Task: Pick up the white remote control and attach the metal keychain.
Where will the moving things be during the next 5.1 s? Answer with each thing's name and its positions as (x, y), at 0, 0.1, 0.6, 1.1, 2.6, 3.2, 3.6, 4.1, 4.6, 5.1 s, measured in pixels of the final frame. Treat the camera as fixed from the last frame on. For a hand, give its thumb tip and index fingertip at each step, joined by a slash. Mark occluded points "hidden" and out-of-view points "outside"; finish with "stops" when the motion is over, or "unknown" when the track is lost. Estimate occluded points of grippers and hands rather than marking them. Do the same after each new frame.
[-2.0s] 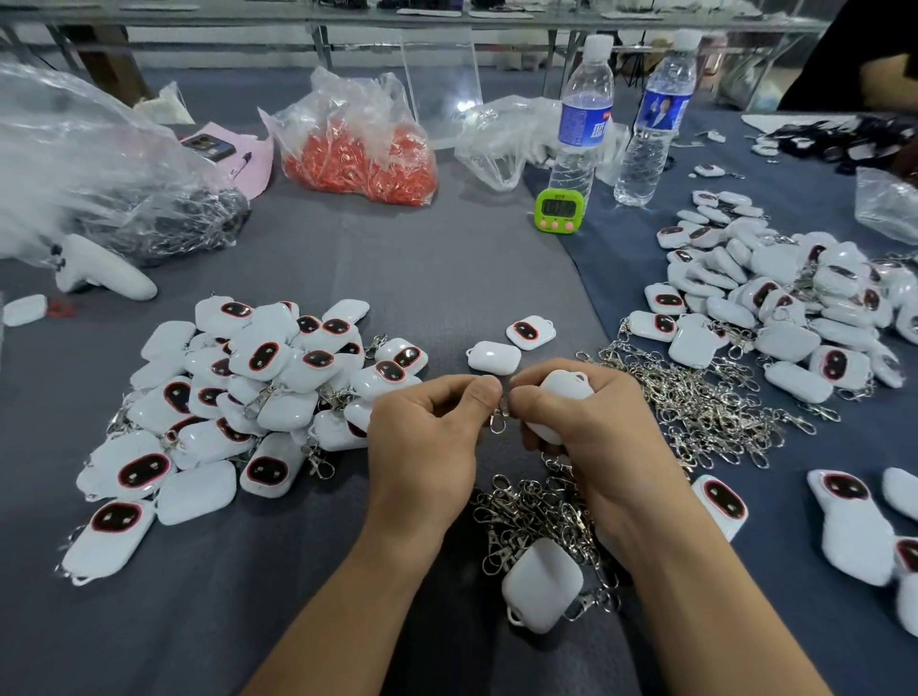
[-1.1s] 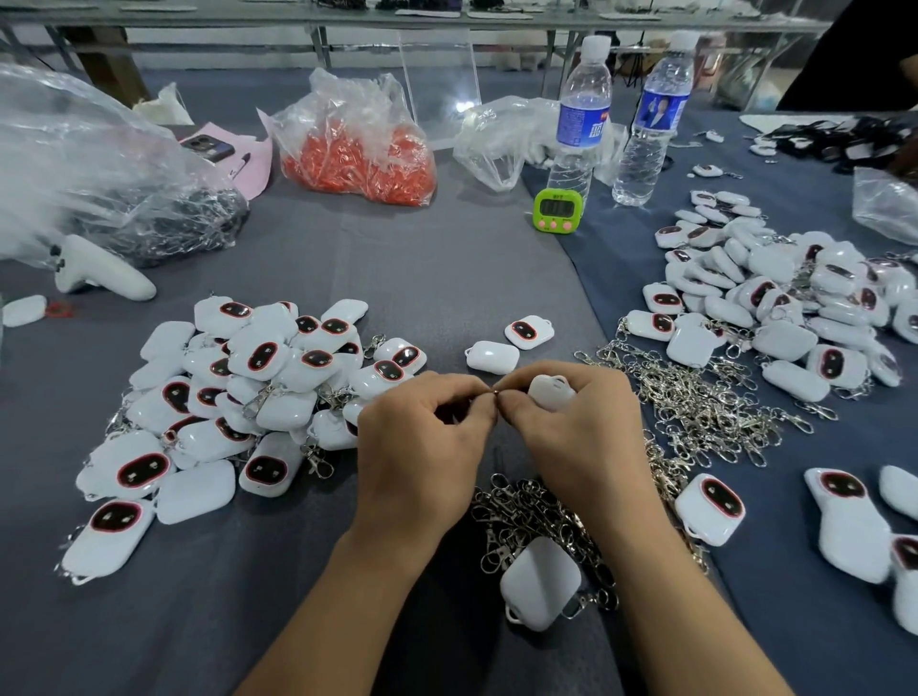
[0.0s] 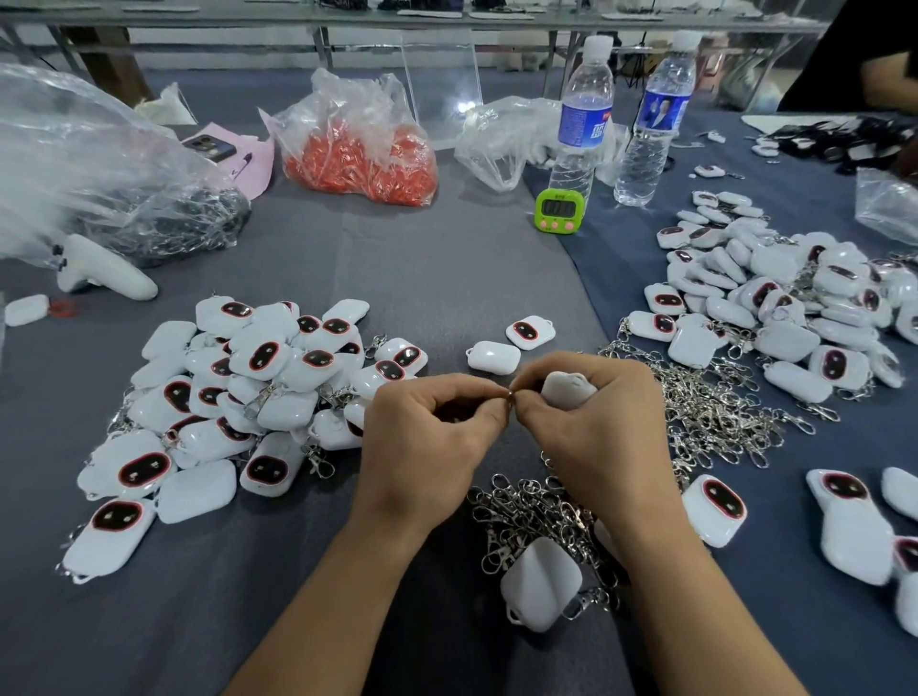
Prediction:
white remote control: (567, 390) (564, 394) (547, 410) (570, 394) (526, 411) (526, 417) (526, 420) (532, 407) (514, 431) (531, 398)
metal keychain clasp: (509, 397) (510, 404) (502, 431) hidden hidden hidden hidden (500, 419) (479, 453) (500, 401)
left hand: (503, 402)/(511, 391) (501, 410)/(512, 396) (503, 435)/(510, 423) (463, 410)/(464, 419) (501, 434)/(516, 428) (502, 431)/(507, 434) (502, 432)/(506, 423) (510, 419)/(510, 418) (478, 455)/(446, 482) (492, 410)/(513, 402)
right hand: (517, 396)/(512, 395) (517, 400)/(513, 403) (519, 416)/(501, 421) (525, 397)/(527, 383) (533, 403)/(512, 388) (537, 409)/(511, 395) (542, 412)/(517, 398) (537, 404)/(518, 383) (525, 423)/(500, 400) (539, 394)/(519, 363)

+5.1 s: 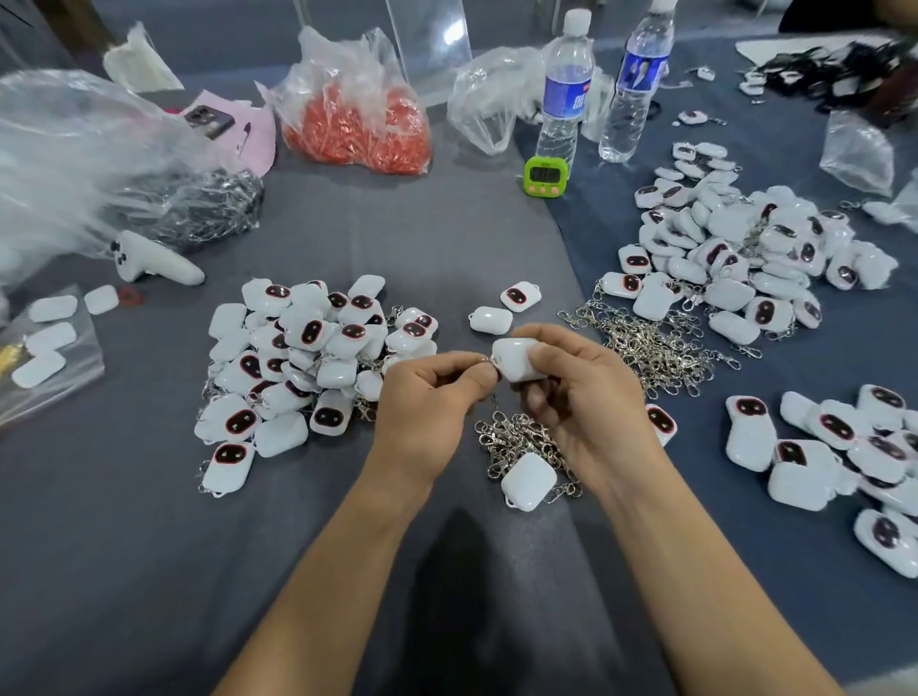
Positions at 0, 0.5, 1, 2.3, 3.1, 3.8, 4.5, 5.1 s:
white remote control: (518, 359) (516, 369) (515, 375) (508, 381) (359, 367) (383, 369) stops
metal keychain clasp: (495, 364) (495, 378) (495, 389) (490, 393) hidden hidden hidden hidden
white remote control: (491, 320) (491, 320) (491, 320) (491, 320) (490, 320) (514, 337) (551, 366) (535, 384)
left hand: (490, 370)/(504, 366) (474, 398)/(467, 403) (495, 390)/(485, 416) (495, 397)/(475, 428) (314, 365)/(316, 332) (491, 401)/(497, 405) (502, 396)/(501, 382) (475, 377)/(467, 367)
right hand: (523, 356)/(508, 337) (528, 362)/(512, 348) (526, 364)/(507, 349) (518, 374)/(501, 362) (500, 333)/(481, 302) (513, 332)/(497, 333) (528, 382)/(529, 361) (499, 407)/(504, 388)

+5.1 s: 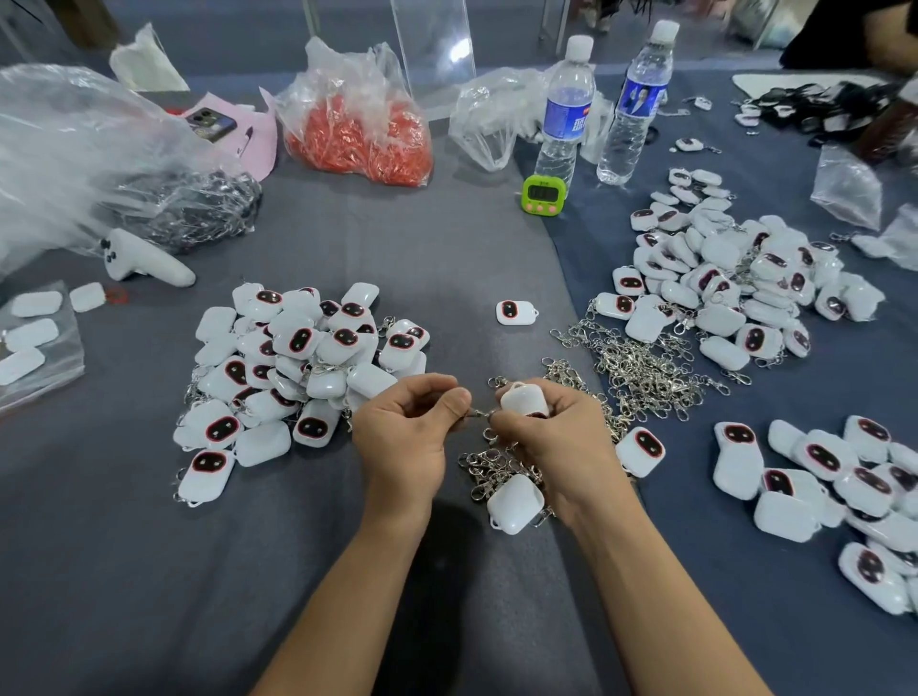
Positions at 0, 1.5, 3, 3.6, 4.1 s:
white remote control: (525, 402) (538, 410) (521, 412) (505, 411) (520, 408)
left hand: (465, 393)/(456, 382) (487, 432)/(495, 420) (476, 432)/(469, 438) (478, 425)/(473, 430) (486, 410)/(491, 408)
right hand: (487, 424)/(494, 405) (495, 428)/(490, 424) (525, 422)/(509, 398) (507, 403)/(501, 396) (525, 415)/(523, 396)

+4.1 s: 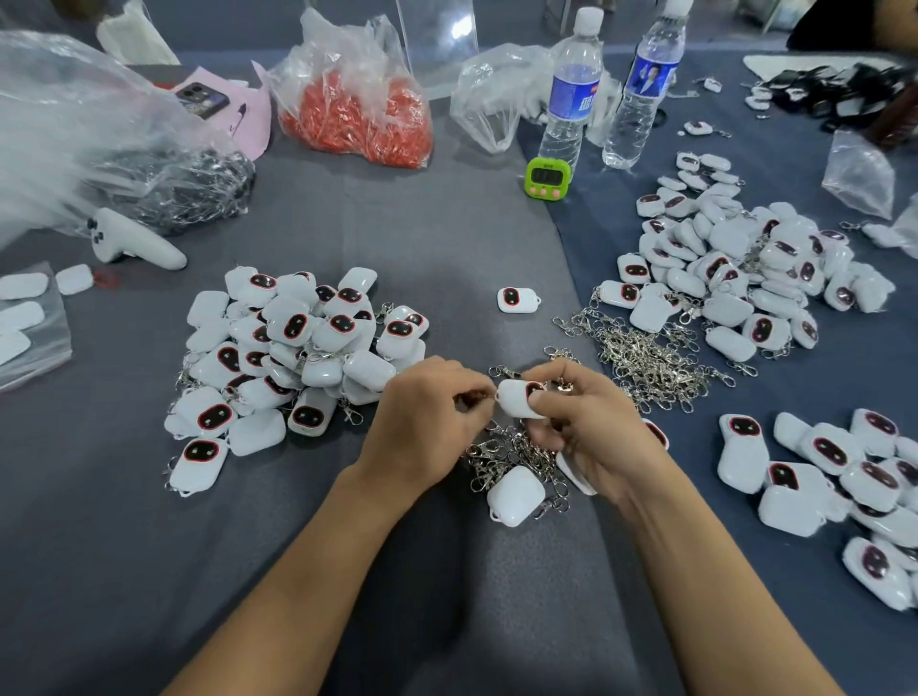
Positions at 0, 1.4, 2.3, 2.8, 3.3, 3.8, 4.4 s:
white remote control: (522, 399) (525, 391) (519, 403) (525, 390) (525, 397) (528, 395) (507, 418)
left hand: (487, 400)/(492, 398) (502, 399)/(508, 392) (487, 410)/(478, 428) (494, 395)/(511, 399) (487, 400)/(489, 423) (491, 407)/(497, 423) (460, 443)/(458, 458)
right hand: (526, 406)/(525, 386) (530, 397)/(522, 372) (524, 401)/(521, 383) (527, 388)/(519, 369) (530, 397)/(517, 375) (529, 393)/(522, 369) (515, 414)/(504, 396)

